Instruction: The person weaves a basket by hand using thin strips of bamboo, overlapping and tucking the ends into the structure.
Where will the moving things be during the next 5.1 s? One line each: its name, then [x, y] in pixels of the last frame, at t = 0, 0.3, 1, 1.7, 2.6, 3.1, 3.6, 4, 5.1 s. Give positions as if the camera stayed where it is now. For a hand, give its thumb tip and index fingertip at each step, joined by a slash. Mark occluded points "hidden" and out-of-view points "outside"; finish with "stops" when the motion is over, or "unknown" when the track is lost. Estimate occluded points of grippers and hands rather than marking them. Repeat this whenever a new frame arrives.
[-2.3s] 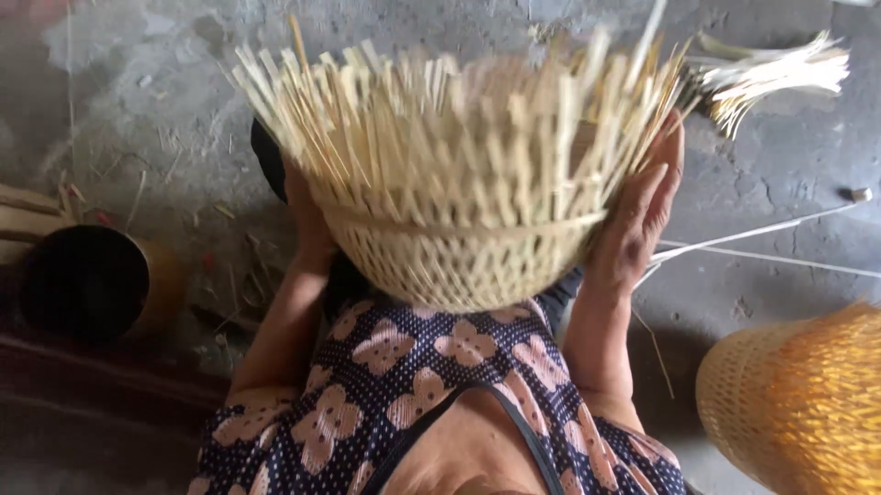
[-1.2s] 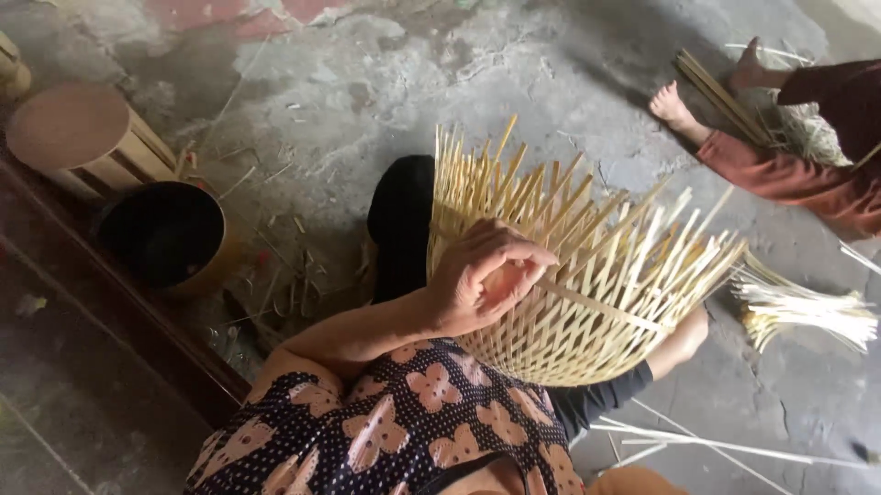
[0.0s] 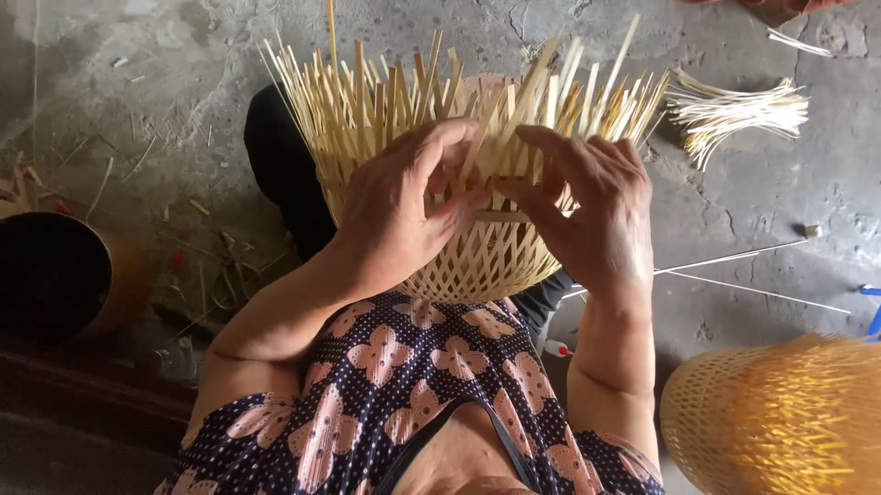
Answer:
pale unfinished woven bamboo basket: [461, 179] [472, 179] [483, 178] [482, 179] [476, 177] [470, 179] [482, 175] stops
left hand: [486, 192]/[472, 133] [489, 194]/[482, 169] [514, 195]/[511, 139] [531, 192]/[532, 146] [533, 180]/[554, 161] [546, 180]/[542, 178] [537, 183]/[546, 164] [532, 194]/[565, 149] [540, 189]/[582, 158]
right hand: [509, 175]/[527, 136] [511, 164]/[524, 140] [571, 196]/[583, 171] [570, 190]/[575, 173] [564, 175]/[566, 168] [600, 155]/[601, 145] [560, 174]/[569, 168] [551, 177]/[563, 174] [567, 189]/[578, 167]

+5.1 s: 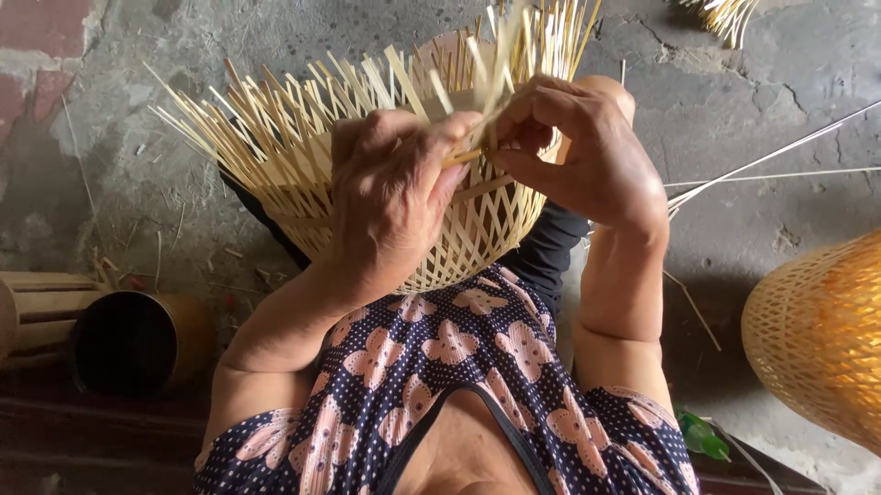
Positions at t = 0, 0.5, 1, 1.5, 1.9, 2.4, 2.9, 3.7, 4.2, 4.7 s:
pale unfinished woven bamboo basket: [391, 168] [397, 176] [393, 173] [396, 174] [390, 174] [395, 165] [410, 156] [402, 152] [384, 167] [387, 168]
left hand: [467, 161]/[474, 120] [475, 173]/[479, 153] [472, 173]/[478, 149] [464, 163]/[478, 161] [465, 135]/[468, 115] [457, 128]/[476, 84] [173, 135]/[90, 156] [299, 158]/[291, 147] [435, 145]/[369, 50] [443, 158]/[413, 94]
right hand: [496, 150]/[495, 123] [480, 158]/[496, 147] [482, 162]/[489, 159] [502, 160]/[503, 148] [516, 160]/[516, 139] [566, 111]/[569, 89] [587, 106]/[581, 59] [588, 95]/[585, 80] [456, 130]/[469, 108] [453, 136]/[462, 121]

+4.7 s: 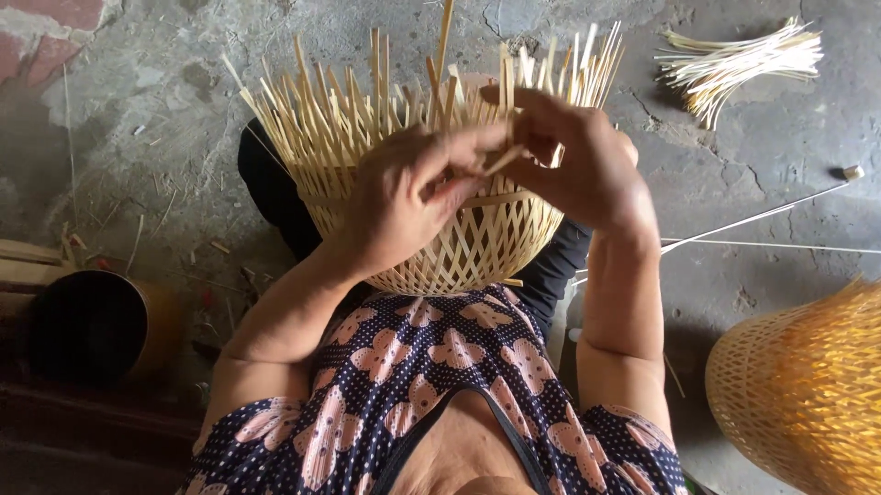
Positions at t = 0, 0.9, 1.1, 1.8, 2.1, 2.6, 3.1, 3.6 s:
pale unfinished woven bamboo basket: [434, 176] [432, 176] [432, 176] [428, 181] [417, 175] [420, 179] [423, 179] [425, 159]
left hand: [484, 175]/[479, 113] [483, 161]/[474, 83] [490, 163]/[483, 100] [499, 167]/[495, 139] [498, 169]/[487, 149] [513, 160]/[507, 151] [501, 155]/[501, 130] [506, 157]/[505, 112]
right hand: [496, 158]/[508, 145] [522, 166]/[525, 152] [514, 160]/[518, 145] [533, 170]/[540, 148] [519, 168]/[521, 142] [507, 173]/[511, 156] [535, 174]/[538, 160] [519, 153]/[534, 118]

